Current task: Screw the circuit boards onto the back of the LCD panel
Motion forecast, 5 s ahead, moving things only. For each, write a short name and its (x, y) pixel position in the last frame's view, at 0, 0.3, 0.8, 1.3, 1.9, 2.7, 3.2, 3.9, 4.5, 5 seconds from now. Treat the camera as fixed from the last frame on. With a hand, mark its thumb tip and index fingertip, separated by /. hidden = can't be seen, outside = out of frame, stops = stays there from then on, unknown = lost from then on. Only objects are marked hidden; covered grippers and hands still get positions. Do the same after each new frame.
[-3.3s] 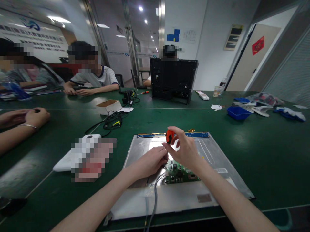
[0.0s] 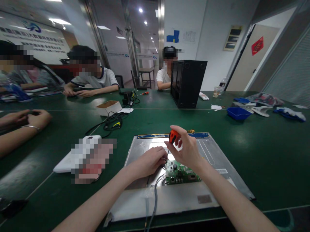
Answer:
orange and black screwdriver: (172, 139) (177, 134) (176, 135) (178, 134) (181, 142) (179, 143) (179, 145) (183, 150) (177, 160) (177, 163)
left hand: (163, 161)/(167, 161) (160, 154)/(164, 151) (159, 152)/(161, 155) (157, 154)/(159, 157) (165, 182)/(169, 186) (165, 180)/(168, 186) (163, 181)/(167, 188) (166, 184)/(168, 187) stops
right hand: (167, 142)/(170, 129) (172, 135)/(176, 123) (170, 136)/(174, 124) (172, 134)/(176, 122) (176, 142)/(182, 129) (175, 144)/(180, 130) (174, 146)/(178, 132) (178, 155)/(181, 138) (173, 164)/(173, 149) (173, 167)/(172, 153)

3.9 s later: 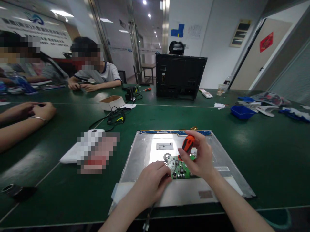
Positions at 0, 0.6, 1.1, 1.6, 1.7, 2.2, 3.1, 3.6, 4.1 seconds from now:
orange and black screwdriver: (186, 146) (180, 156) stops
right hand: (180, 150)/(185, 134) (176, 160)/(177, 144) (175, 162)/(175, 148) (174, 164)/(176, 148) (174, 164)/(175, 149) (176, 167)/(173, 146) (177, 164)/(174, 148) (174, 164)/(174, 147) (175, 162)/(174, 146)

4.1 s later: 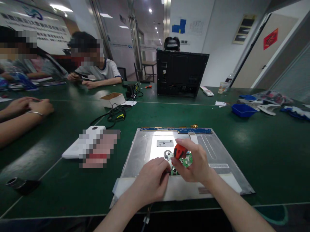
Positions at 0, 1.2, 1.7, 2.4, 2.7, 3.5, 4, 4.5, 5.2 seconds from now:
orange and black screwdriver: (179, 153) (174, 154) (174, 155) (173, 154) (174, 155) (176, 157) (176, 159) (177, 157) (178, 156)
right hand: (175, 158)/(175, 142) (174, 160)/(170, 146) (175, 163)/(171, 145) (176, 162)/(170, 145) (171, 162)/(170, 146) (174, 165)/(173, 148) (171, 164)/(172, 150) (175, 163)/(174, 149) (174, 161)/(176, 149)

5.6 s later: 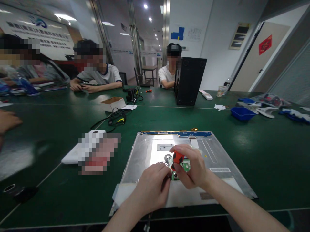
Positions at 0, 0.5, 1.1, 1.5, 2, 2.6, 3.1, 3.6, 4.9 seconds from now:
right hand: (178, 167)/(175, 151) (174, 167)/(174, 152) (176, 165)/(174, 150) (174, 168)/(173, 152) (172, 167)/(175, 152) (172, 168)/(175, 153) (173, 165)/(175, 152) (173, 166)/(175, 153) (171, 168)/(177, 155)

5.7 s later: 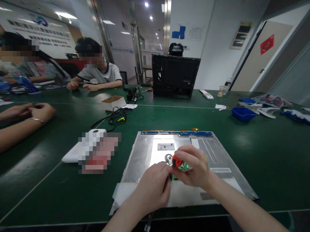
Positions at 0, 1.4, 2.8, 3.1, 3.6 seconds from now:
right hand: (173, 168)/(173, 156) (181, 165)/(180, 153) (182, 164)/(177, 151) (176, 167)/(182, 153) (178, 165)/(178, 149)

